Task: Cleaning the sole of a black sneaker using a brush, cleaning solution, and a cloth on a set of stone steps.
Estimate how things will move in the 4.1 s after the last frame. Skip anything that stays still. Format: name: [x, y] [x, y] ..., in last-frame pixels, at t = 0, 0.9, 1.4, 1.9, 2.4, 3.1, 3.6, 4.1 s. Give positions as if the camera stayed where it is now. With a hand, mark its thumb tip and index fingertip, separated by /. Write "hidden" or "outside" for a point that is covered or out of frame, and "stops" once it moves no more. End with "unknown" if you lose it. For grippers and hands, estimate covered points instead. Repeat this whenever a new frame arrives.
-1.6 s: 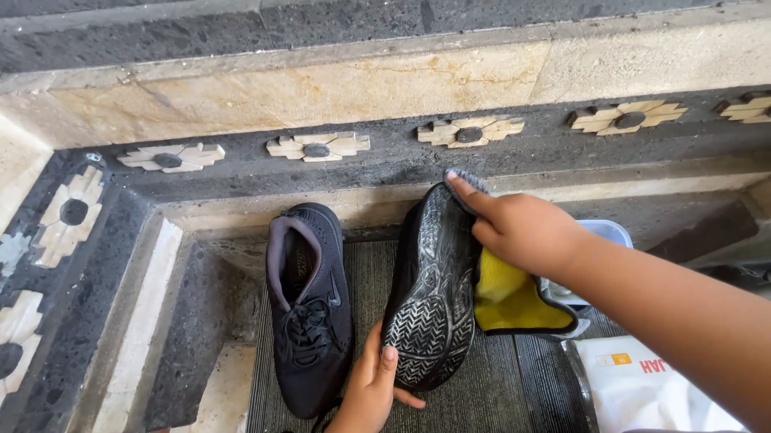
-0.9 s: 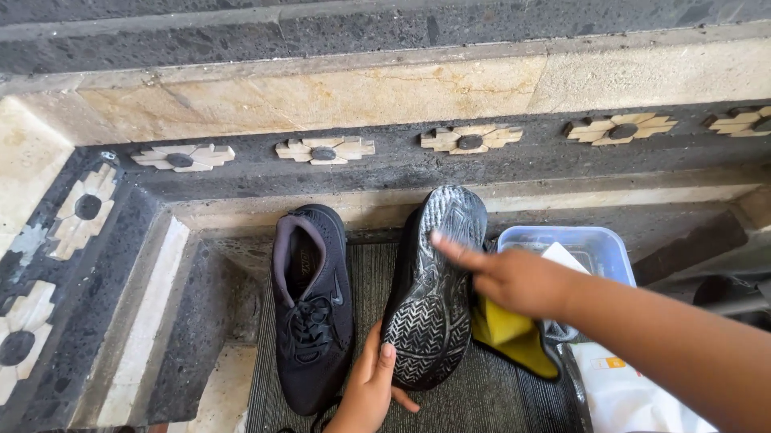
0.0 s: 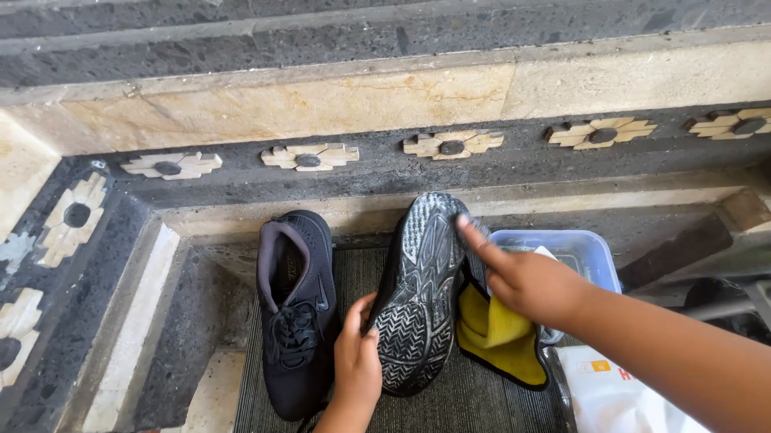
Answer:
black sneaker: [422, 293] [429, 289] [425, 288] [430, 289] [401, 241] [411, 244] stops
yellow and grey cloth: [500, 330] [506, 366] [495, 370] [487, 367] [489, 343] [471, 351] [471, 318] [477, 358]
left hand: [373, 333]/[379, 298] [387, 321]/[392, 301] [374, 321]/[372, 297] [396, 322]/[394, 304] [377, 291]/[366, 269] [369, 298]/[383, 269] [371, 301]/[390, 268] [376, 305]/[385, 268]
right hand: [491, 276]/[463, 220] [484, 312]/[429, 272] [478, 347]/[420, 318] [480, 365]/[416, 348] [467, 283]/[432, 232] [440, 302]/[408, 265] [466, 370]/[409, 360] [485, 348]/[421, 340]

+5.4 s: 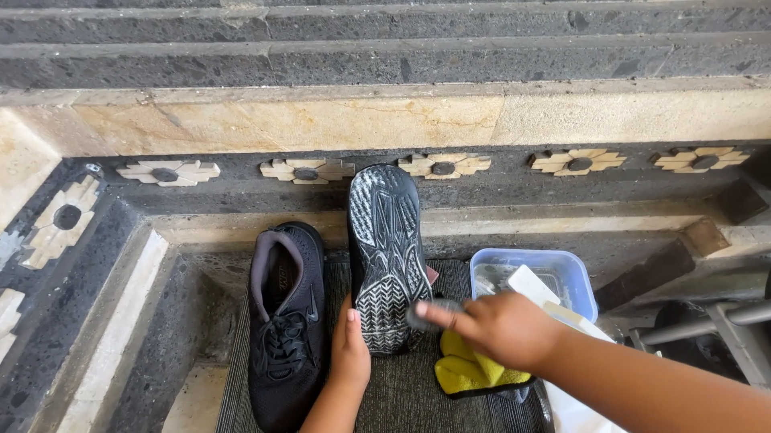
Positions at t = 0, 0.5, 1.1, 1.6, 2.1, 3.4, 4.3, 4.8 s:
yellow and grey cloth: [475, 364] [461, 378] [457, 378] [457, 383] [473, 404] [479, 383] [480, 367] [478, 381]
right hand: [467, 326]/[428, 310] [470, 368]/[413, 358] [460, 368]/[406, 365] [458, 367]/[403, 358] [457, 387]/[421, 374] [451, 325]/[417, 297] [455, 304]/[424, 264] [455, 347]/[415, 317]

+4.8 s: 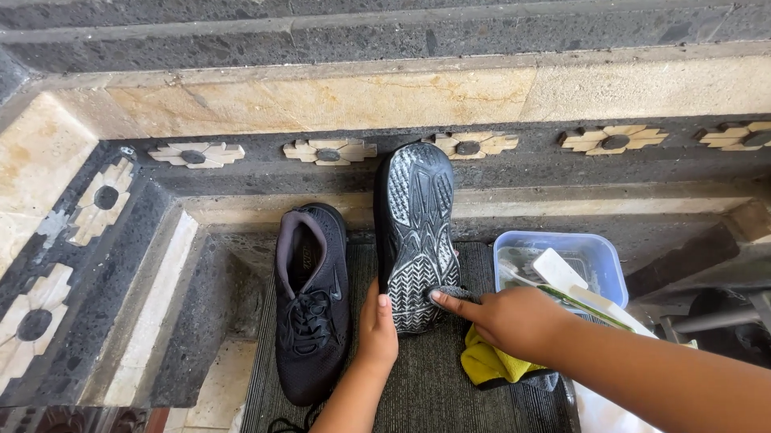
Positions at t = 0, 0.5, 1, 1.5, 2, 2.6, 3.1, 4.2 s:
yellow and grey cloth: [500, 358] [499, 341] [496, 347] [497, 352] [500, 333] [495, 348] [497, 294] [496, 315]
right hand: [477, 326]/[437, 295] [475, 273]/[446, 228] [465, 282]/[440, 234] [477, 295]/[444, 251] [483, 264]/[448, 225] [490, 320]/[451, 290] [468, 216]/[440, 165] [464, 259]/[428, 217]

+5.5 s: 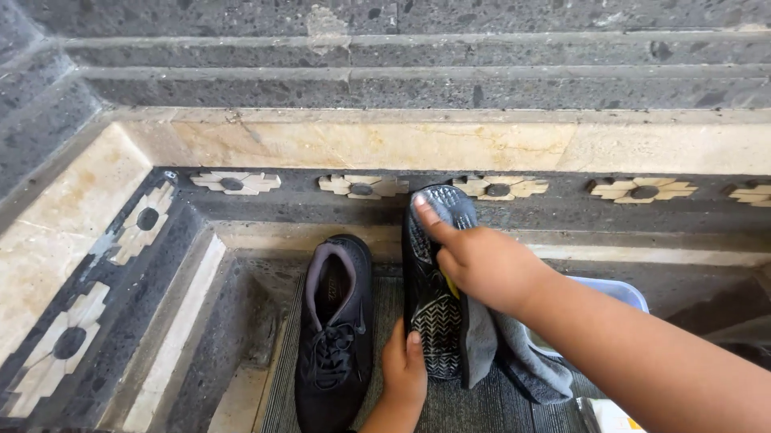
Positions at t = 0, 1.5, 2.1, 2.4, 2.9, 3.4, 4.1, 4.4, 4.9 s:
black sneaker: [434, 284] [446, 276] [447, 277] [448, 278] [447, 277] stops
yellow and grey cloth: [504, 342] [503, 383] [502, 396] [497, 400] [497, 400] [507, 410] [510, 414] [503, 420] [511, 415]
left hand: [414, 334]/[425, 321] [408, 329]/[414, 303] [408, 328]/[421, 304] [414, 330]/[422, 303] [409, 333]/[421, 307] [401, 329]/[420, 305] [400, 333]/[419, 301] [385, 327]/[404, 311] [405, 332]/[408, 305]
right hand: [446, 254]/[418, 201] [500, 359]/[453, 314] [483, 369]/[435, 336] [476, 363]/[426, 326] [481, 369]/[436, 326] [480, 401]/[427, 362] [484, 415]/[427, 398] [466, 379]/[422, 341] [502, 402]/[440, 384]

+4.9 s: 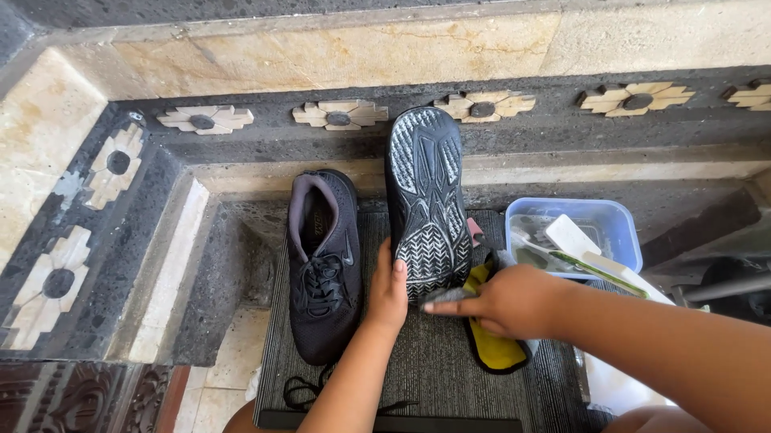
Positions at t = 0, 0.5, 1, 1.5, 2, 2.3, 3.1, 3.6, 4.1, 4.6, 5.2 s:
small pink brush: [473, 231] [473, 231] [473, 231] [473, 231] [473, 231] [473, 231] [472, 212] [470, 201] [468, 141] [421, 206] [440, 111]
left hand: [393, 260]/[397, 237] [381, 259]/[388, 236] [382, 259]/[389, 236] [387, 260]/[390, 236] [400, 267]/[383, 242] [420, 273]/[381, 244] [393, 273]/[384, 245] [387, 271]/[383, 243] [404, 272]/[390, 240] [427, 279]/[402, 240] [426, 277]/[401, 240]
right hand: [486, 316]/[428, 304] [490, 314]/[443, 312] [489, 293]/[442, 248] [500, 327]/[460, 308] [492, 335]/[491, 324] [492, 335]/[497, 328] [469, 264]/[459, 230] [459, 218]/[470, 197] [462, 174]/[491, 128] [456, 208]/[425, 200] [445, 142]/[453, 90]

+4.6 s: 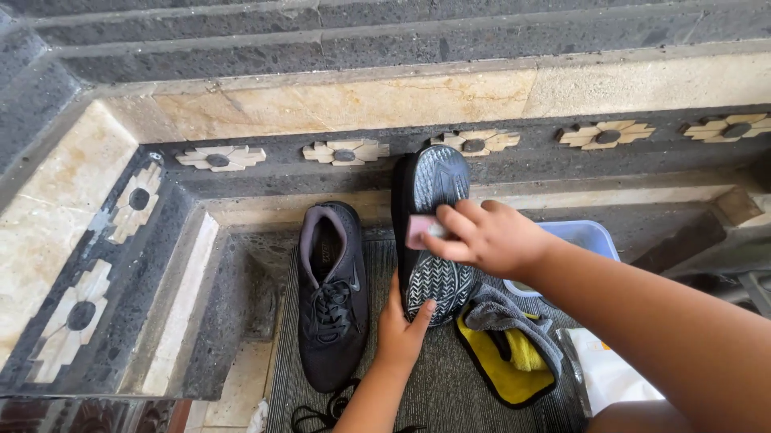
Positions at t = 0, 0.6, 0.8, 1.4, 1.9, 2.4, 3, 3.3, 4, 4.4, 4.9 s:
small pink brush: [425, 232] [439, 148] [424, 244] [415, 222] [431, 187] [450, 173] [447, 196] [437, 162] [457, 157] [428, 230] [440, 254]
left hand: [432, 301]/[406, 265] [431, 299]/[405, 265] [429, 298]/[406, 265] [431, 296]/[407, 265] [434, 296]/[407, 264] [421, 297]/[376, 272] [418, 294]/[392, 267] [428, 298]/[397, 269] [446, 308]/[414, 276] [439, 305]/[408, 273] [418, 297]/[395, 268]
right hand: [457, 233]/[429, 227] [444, 174]/[449, 129] [448, 256]/[425, 241] [437, 241]/[418, 206] [437, 216]/[441, 179] [458, 202]/[460, 161] [455, 232]/[463, 190] [437, 194]/[447, 152] [449, 178]/[466, 153] [436, 261]/[436, 218] [467, 259]/[440, 246]

